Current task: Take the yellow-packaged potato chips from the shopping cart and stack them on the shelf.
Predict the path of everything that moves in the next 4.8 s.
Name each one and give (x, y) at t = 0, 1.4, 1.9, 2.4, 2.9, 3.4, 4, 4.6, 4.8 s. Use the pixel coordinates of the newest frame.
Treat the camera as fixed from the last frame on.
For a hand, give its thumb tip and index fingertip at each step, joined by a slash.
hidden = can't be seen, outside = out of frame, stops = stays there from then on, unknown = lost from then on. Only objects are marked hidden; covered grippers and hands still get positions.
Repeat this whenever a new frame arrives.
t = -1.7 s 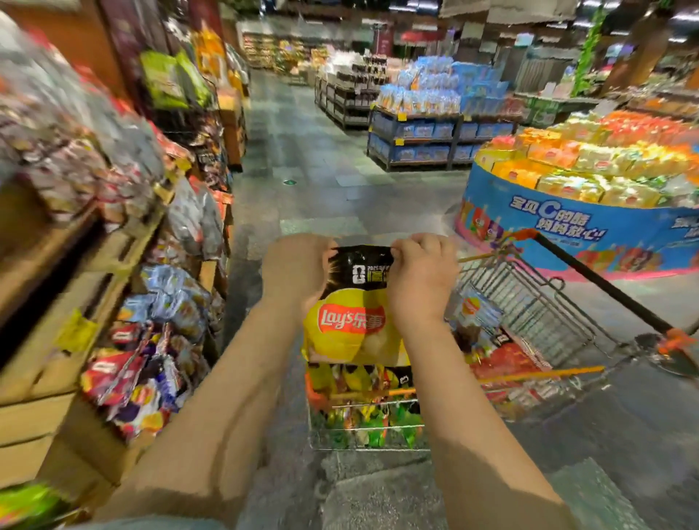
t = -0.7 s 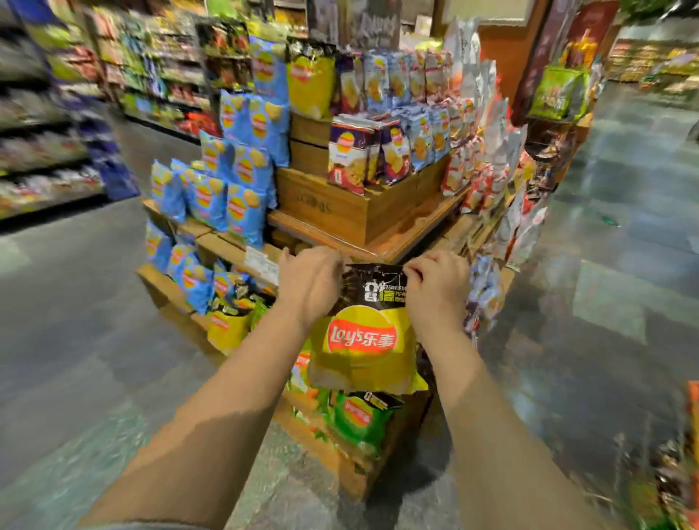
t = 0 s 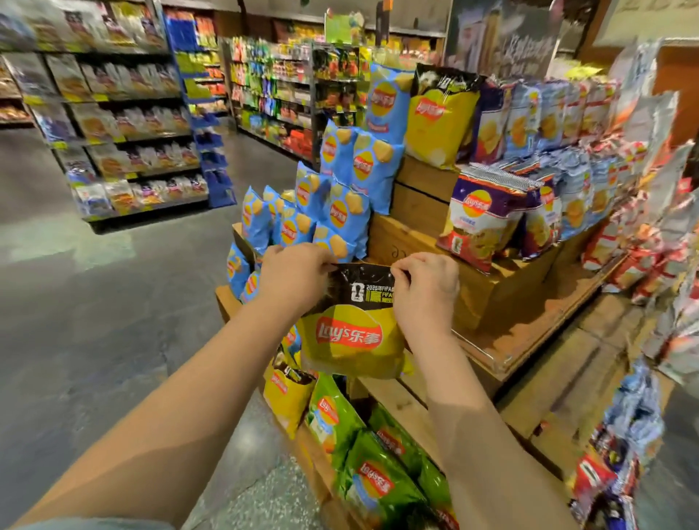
yellow and black Lay's chip bag: (349, 322) (401, 207) (417, 195) (423, 199) stops
left hand: (324, 257)/(336, 256) (387, 149)/(394, 150) (406, 133)/(412, 137) (413, 143)/(421, 146) (408, 171)/(422, 147) (389, 183)/(394, 150) (387, 240)/(410, 205) (400, 467)/(462, 451) outside
right hand: (401, 263)/(395, 262) (420, 154)/(423, 158) (438, 142)/(441, 148) (441, 153)/(449, 156) (419, 170)/(437, 154) (391, 175)/(414, 161) (389, 233)/(421, 225) (386, 453)/(459, 500) outside

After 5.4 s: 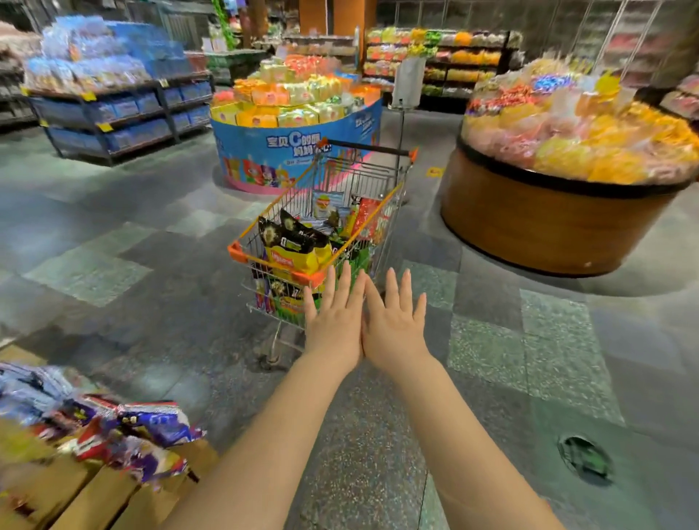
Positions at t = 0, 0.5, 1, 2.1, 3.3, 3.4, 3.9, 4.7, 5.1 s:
yellow and black Lay's chip bag: (288, 254) (288, 254) (299, 252) (288, 228) (323, 274) (329, 306) outside hidden hidden
left hand: (353, 310)/(356, 260) (346, 232)/(340, 194) (296, 214)/(278, 199) (284, 191)/(289, 196) (316, 231)/(312, 242) (323, 260)/(319, 270) outside unknown
right hand: (362, 306)/(367, 267) (350, 215)/(349, 193) (301, 202)/(297, 191) (300, 196)/(296, 199) (325, 227)/(321, 227) (323, 247)/(316, 248) outside unknown

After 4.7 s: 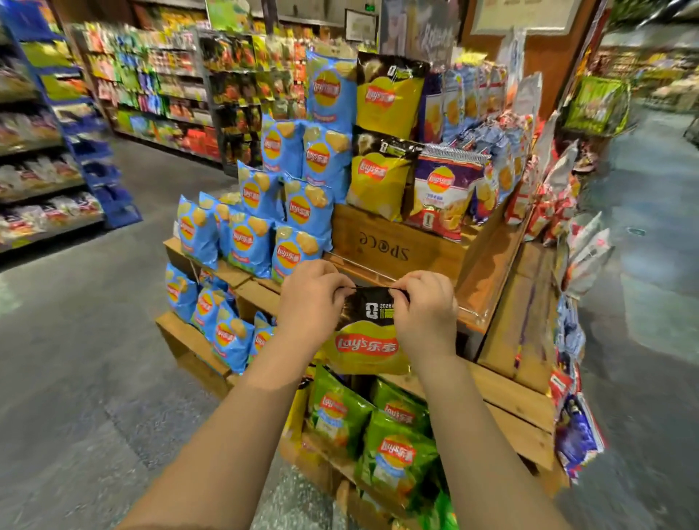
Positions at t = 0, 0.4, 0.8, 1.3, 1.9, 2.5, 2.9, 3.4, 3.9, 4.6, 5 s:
yellow and black Lay's chip bag: (366, 333) (367, 313) (376, 270) (391, 273) (395, 298) (399, 296) (395, 297) (398, 287) (393, 274) (393, 274) hidden
left hand: (345, 289)/(348, 289) (322, 233)/(322, 217) (325, 205)/(320, 181) (337, 213)/(333, 202) (345, 236)/(341, 232) (345, 232)/(346, 231) (341, 239)/(342, 238) (351, 228)/(355, 218) (373, 245)/(385, 220) (482, 470)/(545, 434) outside
right hand: (396, 292)/(394, 293) (357, 217)/(357, 220) (356, 182)/(358, 186) (370, 181)/(370, 184) (372, 206)/(374, 213) (377, 208)/(378, 208) (375, 210)/(387, 203) (363, 213)/(381, 204) (375, 232)/(400, 228) (516, 493)/(589, 516) outside

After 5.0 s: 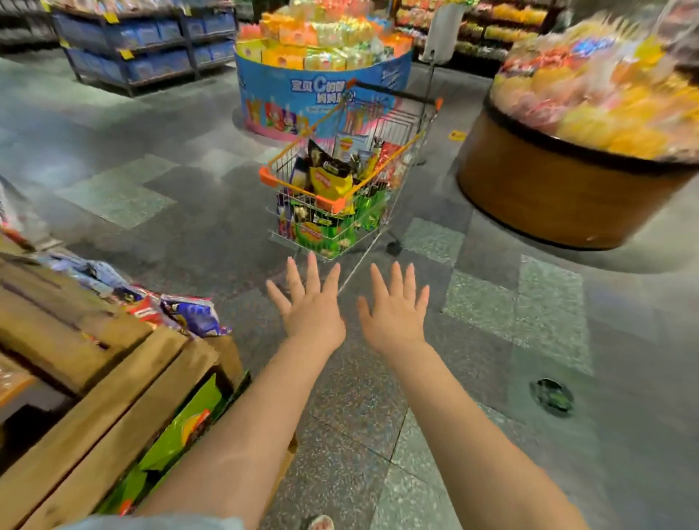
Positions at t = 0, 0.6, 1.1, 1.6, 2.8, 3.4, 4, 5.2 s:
yellow and black Lay's chip bag: (330, 178) (330, 178) (330, 178) (325, 168) (344, 133) (372, 150) (384, 286) outside
left hand: (327, 310)/(332, 255) (381, 198)/(383, 166) (340, 160)/(331, 143) (323, 150)/(319, 158) (330, 102)/(334, 111) (346, 120)/(362, 132) (363, 278)/(387, 296) unknown
right hand: (361, 292)/(375, 259) (400, 186)/(405, 169) (348, 152)/(352, 143) (330, 156)/(336, 158) (357, 116)/(357, 110) (370, 115)/(367, 120) (355, 241)/(349, 246) outside

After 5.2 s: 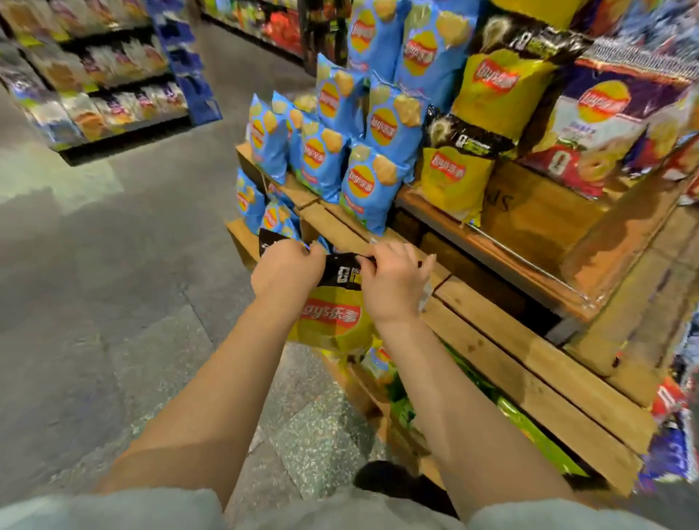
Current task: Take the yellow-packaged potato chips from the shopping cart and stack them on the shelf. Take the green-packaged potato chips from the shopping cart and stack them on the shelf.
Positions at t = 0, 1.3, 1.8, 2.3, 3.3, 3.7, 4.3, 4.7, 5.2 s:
yellow and black Lay's chip bag: (328, 304) (419, 186) (415, 191) (420, 190) (437, 230) hidden hidden hidden hidden
left hand: (311, 241)/(300, 270) (430, 185)/(421, 203) (430, 185)/(419, 206) (433, 199)/(435, 198) (640, 482)/outside outside unknown
right hand: (362, 261)/(365, 260) (448, 200)/(452, 204) (445, 205)/(449, 207) (442, 210)/(458, 207) (639, 485)/outside outside unknown

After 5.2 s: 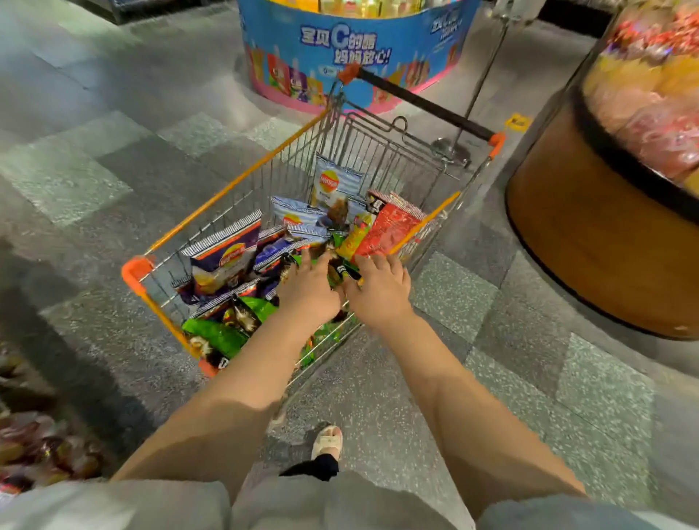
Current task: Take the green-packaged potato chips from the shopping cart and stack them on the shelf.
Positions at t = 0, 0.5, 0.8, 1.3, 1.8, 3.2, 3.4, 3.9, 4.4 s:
green and black Lay's chip bag: (309, 286) (309, 286) (314, 289) (312, 295) (307, 286) (298, 250) (293, 245) (318, 303) (326, 501)
left hand: (340, 283)/(324, 247) (296, 262)/(292, 238) (297, 274)/(306, 259) (303, 274)/(299, 284) (297, 265)/(299, 270) (257, 215)/(272, 217) (251, 204)/(269, 208) (289, 276)/(315, 283) outside
right hand: (346, 276)/(357, 253) (327, 243)/(331, 231) (333, 273)/(339, 275) (327, 295)/(327, 293) (333, 269)/(332, 267) (334, 215)/(340, 213) (335, 198)/(340, 199) (375, 246)/(383, 245) (369, 415)/(361, 407)

